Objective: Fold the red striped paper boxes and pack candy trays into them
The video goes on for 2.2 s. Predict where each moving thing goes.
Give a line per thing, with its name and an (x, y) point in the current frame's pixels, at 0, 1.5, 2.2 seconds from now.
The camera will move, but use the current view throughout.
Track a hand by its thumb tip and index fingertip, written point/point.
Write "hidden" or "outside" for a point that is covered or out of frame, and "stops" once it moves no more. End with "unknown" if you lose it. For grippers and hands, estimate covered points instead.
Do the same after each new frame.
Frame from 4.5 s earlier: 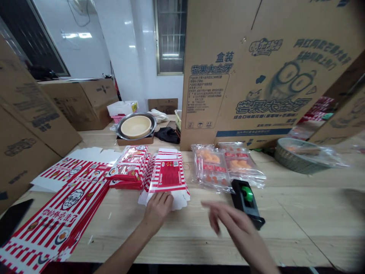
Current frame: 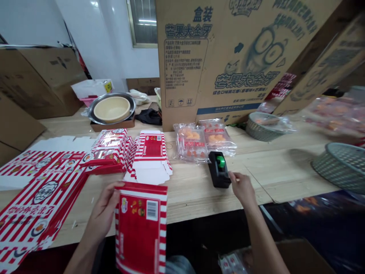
red striped paper box: (141, 228) (141, 256) (170, 197)
left hand: (121, 189)/(123, 185) (161, 217)/(170, 224) (144, 238)/(149, 241)
right hand: (224, 170)/(224, 173) (170, 250)/(171, 240) unknown

